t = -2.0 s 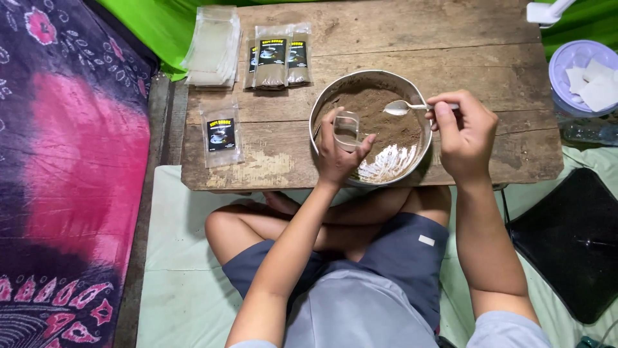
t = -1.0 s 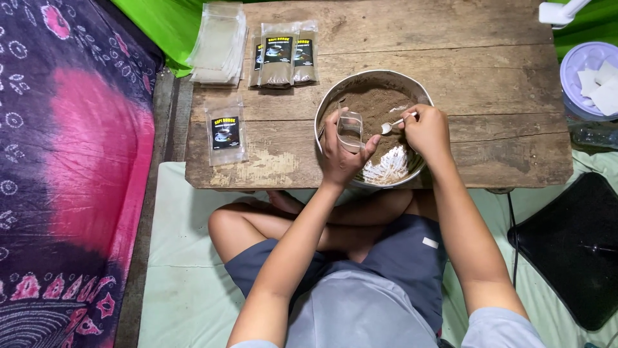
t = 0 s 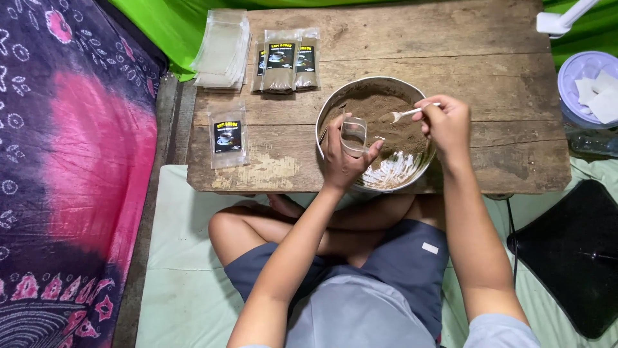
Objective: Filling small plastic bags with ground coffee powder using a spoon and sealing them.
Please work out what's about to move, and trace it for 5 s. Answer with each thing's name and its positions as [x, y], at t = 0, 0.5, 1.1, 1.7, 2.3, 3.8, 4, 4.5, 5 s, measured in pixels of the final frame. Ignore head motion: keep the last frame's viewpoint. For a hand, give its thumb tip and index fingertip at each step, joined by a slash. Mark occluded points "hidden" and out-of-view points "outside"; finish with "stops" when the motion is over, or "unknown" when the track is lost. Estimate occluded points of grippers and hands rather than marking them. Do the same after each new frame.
white plastic spoon: [408, 112] [398, 111] [376, 119] [395, 115] [387, 124] [416, 106] [404, 115] [411, 112] [386, 118]
right hand: [426, 104]/[418, 104] [424, 96]/[413, 97] [396, 115]/[387, 119] [411, 112]/[404, 112] [389, 121]/[383, 121] [446, 96]/[435, 96] [429, 106]/[418, 107] [434, 107]/[420, 111] [394, 117]/[387, 118]

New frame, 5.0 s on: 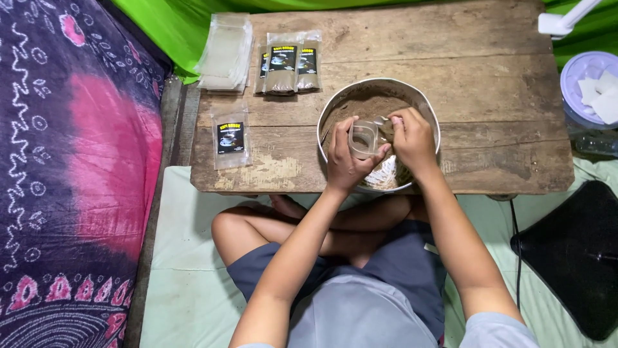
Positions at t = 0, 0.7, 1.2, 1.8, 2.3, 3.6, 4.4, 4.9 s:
white plastic spoon: [387, 119] hidden hidden [383, 134] [390, 124] [374, 131] [381, 126] [378, 125]
clear plastic zip bag: [363, 138] [364, 136] [361, 130] [349, 127] [356, 130] [358, 131] [353, 128] [353, 127]
left hand: [388, 145]/[357, 118] [388, 143]/[357, 116] [391, 139]/[358, 110] [381, 139]/[346, 105] [384, 143]/[352, 111] [381, 141]/[354, 113] [379, 139]/[349, 109] [380, 138]/[350, 109]
right hand: [395, 118]/[388, 119] [386, 129]/[384, 130] [391, 127]/[393, 130] [387, 136]/[384, 136] [404, 123]/[398, 125] [379, 131]/[378, 132] [393, 122]/[392, 123] [389, 122]/[387, 122]

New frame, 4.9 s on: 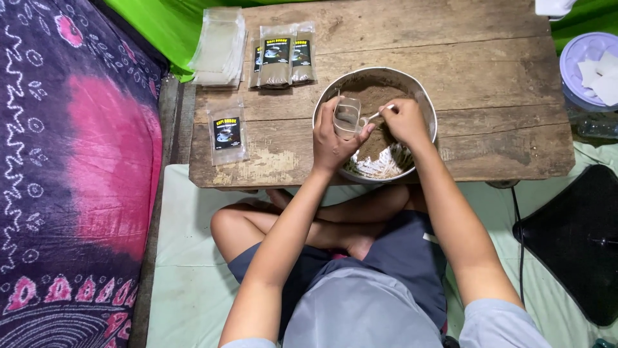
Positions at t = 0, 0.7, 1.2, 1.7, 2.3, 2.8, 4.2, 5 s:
white plastic spoon: [374, 115] [399, 88] [391, 88] [376, 110] [379, 108] [382, 107] [408, 139] [389, 119]
clear plastic zip bag: [347, 116] [353, 119] [351, 116] [349, 117] [350, 119] [351, 118] [321, 121] [328, 122]
left hand: [374, 126]/[343, 98] [375, 129]/[350, 101] [375, 126]/[347, 98] [375, 126]/[346, 100] [375, 129]/[346, 103] [375, 129]/[346, 103] [351, 121]/[316, 96] [361, 123]/[326, 97]
right hand: [385, 111]/[382, 112] [421, 76]/[414, 88] [411, 83]/[403, 87] [387, 104]/[386, 105] [390, 104]/[389, 105] [395, 99]/[392, 102] [408, 139]/[405, 139] [402, 116]/[398, 116]

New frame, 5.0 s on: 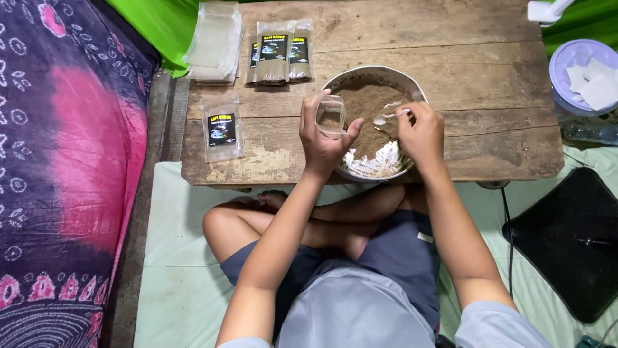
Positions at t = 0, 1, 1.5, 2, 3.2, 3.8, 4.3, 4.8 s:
white plastic spoon: [389, 116] [379, 119] [387, 111] [400, 90] [373, 119] [400, 99] [375, 102] [390, 129]
clear plastic zip bag: [330, 116] [340, 115] [345, 115] [353, 117] [350, 119] [351, 119] stops
left hand: [364, 118]/[329, 91] [370, 121]/[339, 95] [371, 123]/[342, 95] [377, 125]/[349, 98] [375, 127]/[347, 102] stops
right hand: [402, 113]/[398, 113] [389, 114]/[386, 114] [404, 105]/[396, 104] [421, 78]/[415, 78] [381, 112]/[378, 114] [420, 95]/[411, 92] [392, 97]/[386, 101] [405, 118]/[400, 121]

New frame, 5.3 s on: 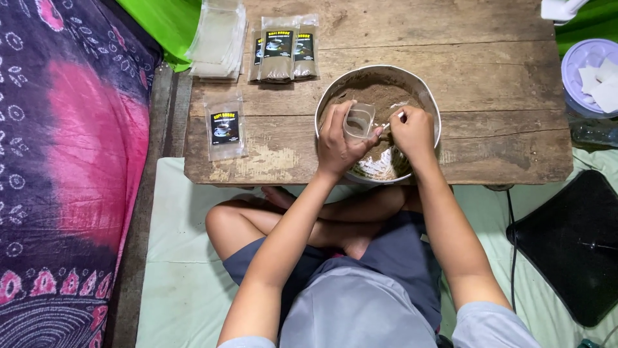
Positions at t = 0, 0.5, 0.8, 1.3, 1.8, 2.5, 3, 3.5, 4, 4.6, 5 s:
white plastic spoon: [388, 124] [390, 122] [400, 114] [390, 106] [398, 135] [407, 179] stops
clear plastic zip bag: [358, 121] [358, 121] [358, 121] [360, 122] [308, 114] [342, 131] [368, 157] [373, 162] [370, 168] [369, 174] [380, 173]
left hand: [381, 131]/[356, 102] [381, 131]/[356, 103] [380, 131]/[354, 104] [382, 130]/[357, 103] [338, 111]/[304, 90] [379, 133]/[338, 99] [353, 146]/[355, 143] [389, 190]/[373, 149] [386, 194]/[371, 152] [377, 180]/[370, 169] [381, 183]/[375, 160]
right hand: [395, 118]/[391, 121] [398, 116]/[391, 118] [416, 106]/[406, 106] [407, 94]/[396, 100] [407, 127]/[404, 126] [379, 182]/[375, 140] [366, 185]/[367, 174] [362, 186]/[367, 191] [358, 205]/[366, 190] [357, 210]/[369, 171] [372, 194]/[378, 179]

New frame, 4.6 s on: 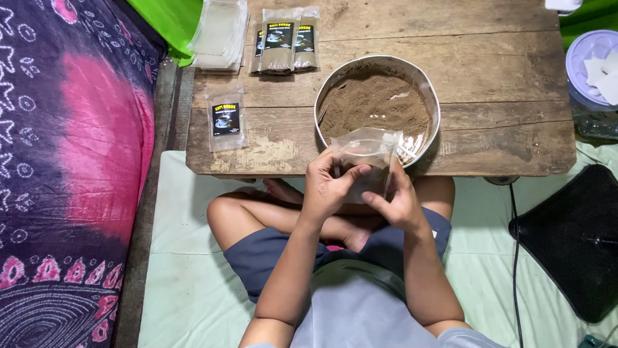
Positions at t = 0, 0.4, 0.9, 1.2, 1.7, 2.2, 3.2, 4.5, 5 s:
clear plastic zip bag: [366, 162] [377, 161] [382, 150] [381, 148] [384, 158] [375, 173] [361, 180] [363, 188] [362, 181]
left hand: [373, 168]/[366, 157] [378, 170]/[372, 148] [374, 179]/[366, 170] [374, 179]/[366, 171] [382, 184]/[368, 179] [373, 173]/[371, 160] [352, 172]/[350, 179] [369, 191]/[364, 187] [360, 176]/[358, 178]
right hand: [355, 199]/[367, 160] [369, 182]/[375, 168] [369, 179]/[377, 170] [371, 184]/[380, 160] [380, 174]/[384, 171] [378, 178]/[382, 179] [359, 180]/[365, 179] [371, 181]/[376, 186] [374, 173]/[376, 177]

